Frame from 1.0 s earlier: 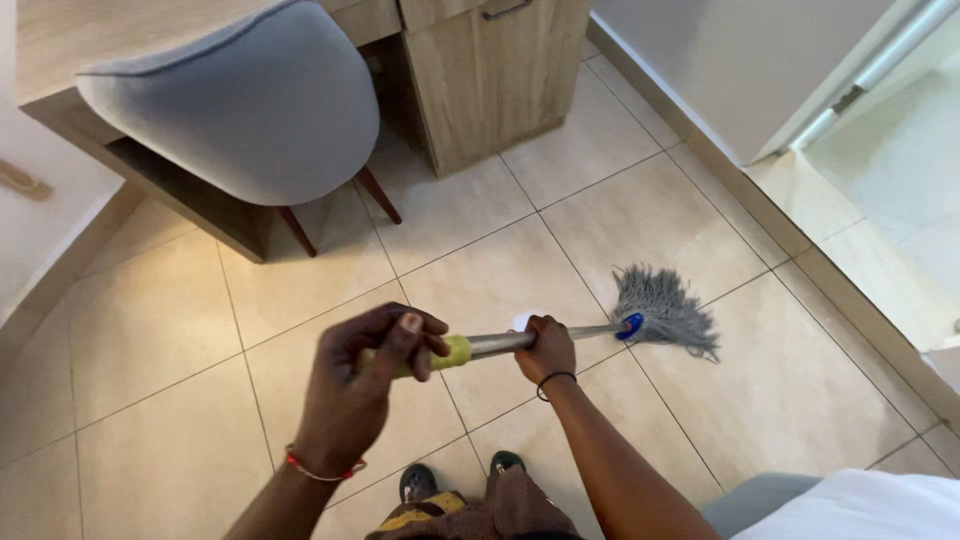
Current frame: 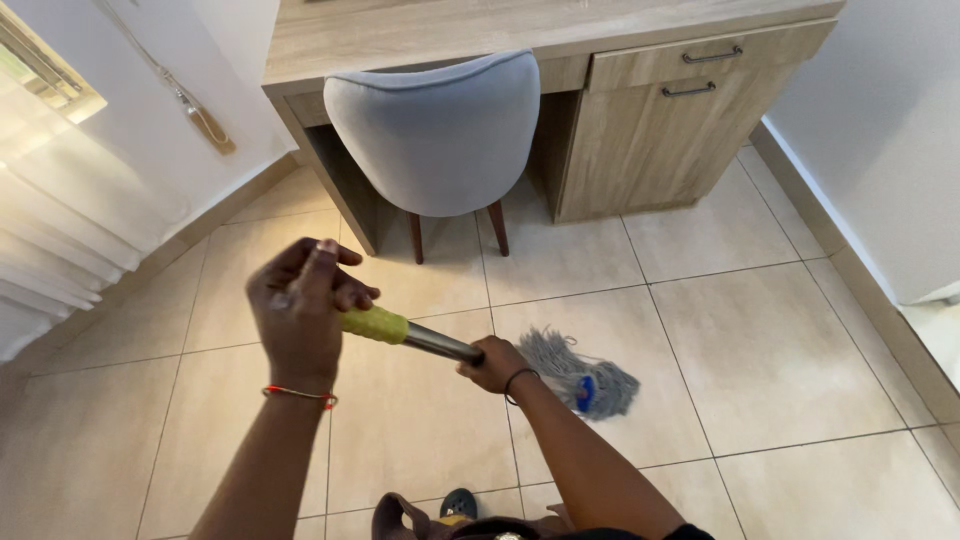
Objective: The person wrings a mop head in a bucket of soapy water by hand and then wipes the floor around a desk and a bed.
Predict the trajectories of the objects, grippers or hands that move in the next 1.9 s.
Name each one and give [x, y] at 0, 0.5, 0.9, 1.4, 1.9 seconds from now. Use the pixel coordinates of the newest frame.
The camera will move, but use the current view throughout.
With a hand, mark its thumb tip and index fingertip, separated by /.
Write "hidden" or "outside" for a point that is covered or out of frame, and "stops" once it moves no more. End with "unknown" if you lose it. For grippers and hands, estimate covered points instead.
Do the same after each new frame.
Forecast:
grey string mop with metal handle: [468, 354] [698, 450] [617, 426] [458, 312] [393, 325]
left hand: [335, 241]/[360, 263] [571, 410]/[578, 434] [480, 318]/[495, 342] [378, 304]/[386, 304] [256, 226]/[278, 235]
right hand: [459, 370]/[474, 370] [631, 452]/[647, 438] [549, 397]/[554, 405] [415, 336]/[419, 329] [402, 355]/[413, 351]

